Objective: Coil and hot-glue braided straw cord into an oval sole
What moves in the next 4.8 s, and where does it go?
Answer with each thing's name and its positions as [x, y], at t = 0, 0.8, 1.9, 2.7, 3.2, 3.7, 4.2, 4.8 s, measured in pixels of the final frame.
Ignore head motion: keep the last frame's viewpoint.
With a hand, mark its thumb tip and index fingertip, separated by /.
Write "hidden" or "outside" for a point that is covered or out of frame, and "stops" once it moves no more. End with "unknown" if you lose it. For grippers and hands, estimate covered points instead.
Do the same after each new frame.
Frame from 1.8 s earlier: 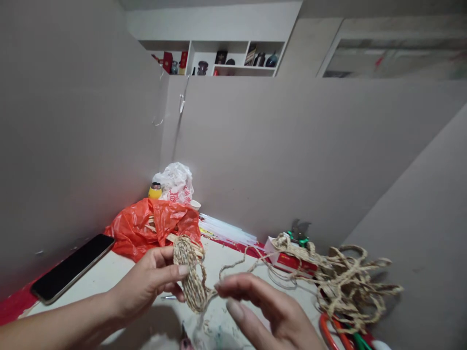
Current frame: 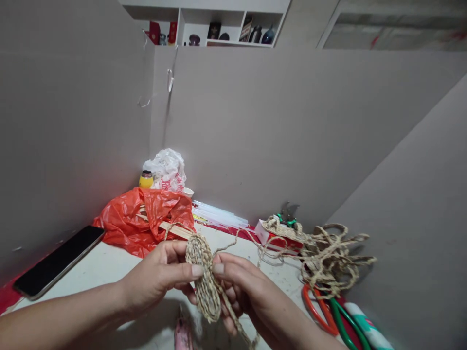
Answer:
oval coiled straw sole: [203, 277] [203, 275] [202, 282] [205, 286] [206, 294] [201, 271] [198, 259] [199, 258]
left hand: [208, 271]/[213, 276] [210, 275]/[210, 275] [212, 279]/[211, 282] [218, 284]/[216, 287] [219, 290]/[215, 293] [211, 263]/[213, 265] [205, 265]/[206, 260] [210, 272]/[207, 270]
right hand: [208, 264]/[213, 283] [213, 272]/[223, 295] [207, 277]/[195, 306] [210, 283]/[221, 304] [210, 285]/[206, 307] [224, 269]/[219, 279] [207, 288]/[213, 282] [221, 281]/[221, 286]

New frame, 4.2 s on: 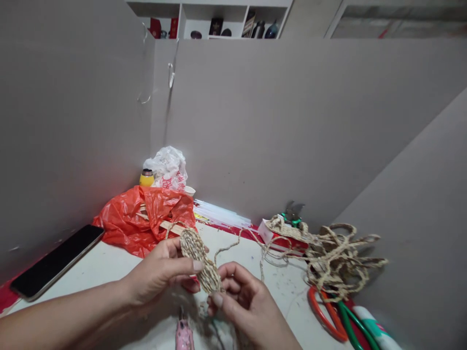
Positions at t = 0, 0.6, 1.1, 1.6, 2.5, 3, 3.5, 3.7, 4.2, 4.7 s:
oval coiled straw sole: [200, 261] [200, 260] [202, 263] [201, 265] [206, 268] [202, 274] [204, 279] [202, 279] [201, 277] [204, 282]
left hand: [207, 267]/[208, 262] [213, 275]/[209, 272] [213, 276]/[211, 274] [213, 276]/[212, 275] [215, 295]/[219, 261] [211, 308]/[216, 267] [213, 322]/[220, 268] [213, 320]/[219, 267] [217, 316]/[213, 253] [201, 281]/[210, 249]
right hand: [210, 293]/[215, 285] [224, 284]/[224, 289] [219, 289]/[219, 296] [215, 310]/[217, 300] [221, 309]/[224, 309] [218, 318]/[221, 313] [217, 318]/[225, 306] [219, 320]/[227, 304] [221, 311]/[227, 293] [227, 306]/[222, 287]

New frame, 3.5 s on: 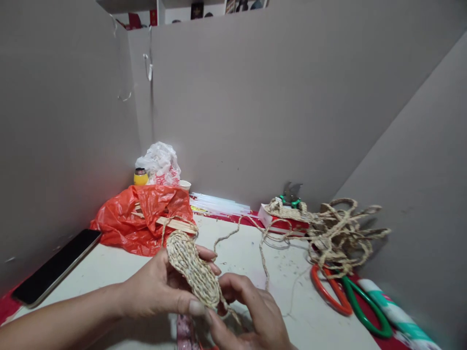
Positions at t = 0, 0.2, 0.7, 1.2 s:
left hand: [201, 309]/[209, 257] [201, 308]/[209, 255] [206, 304]/[203, 243] [189, 271]/[201, 240]
right hand: [211, 306]/[216, 293] [212, 308]/[217, 291] [214, 299]/[217, 280] [220, 293]/[213, 275]

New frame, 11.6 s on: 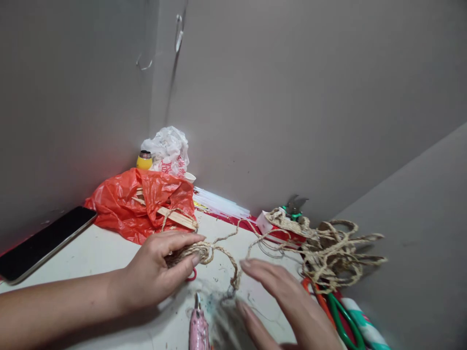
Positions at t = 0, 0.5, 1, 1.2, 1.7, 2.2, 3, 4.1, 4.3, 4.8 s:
oval coiled straw sole: [191, 255] [190, 257] [190, 257] [190, 257] [189, 253] [190, 260] [190, 265] [186, 270] [187, 269] [205, 283]
left hand: [199, 256]/[206, 241] [197, 261]/[213, 248] [198, 262]/[207, 247] [196, 259]/[204, 243] [201, 251]/[204, 240] [202, 249]/[199, 243] [205, 255]/[198, 245] [204, 255]/[193, 244] [203, 256]/[194, 248] [195, 232]/[199, 237]
right hand: [250, 300]/[244, 269] [228, 269]/[219, 261] [215, 255]/[215, 263] [210, 255]/[212, 262] [210, 258]/[209, 261] [206, 262]/[206, 268] [207, 258]/[205, 266] [198, 271]/[204, 270] [198, 270]/[205, 262] [209, 282]/[211, 275]

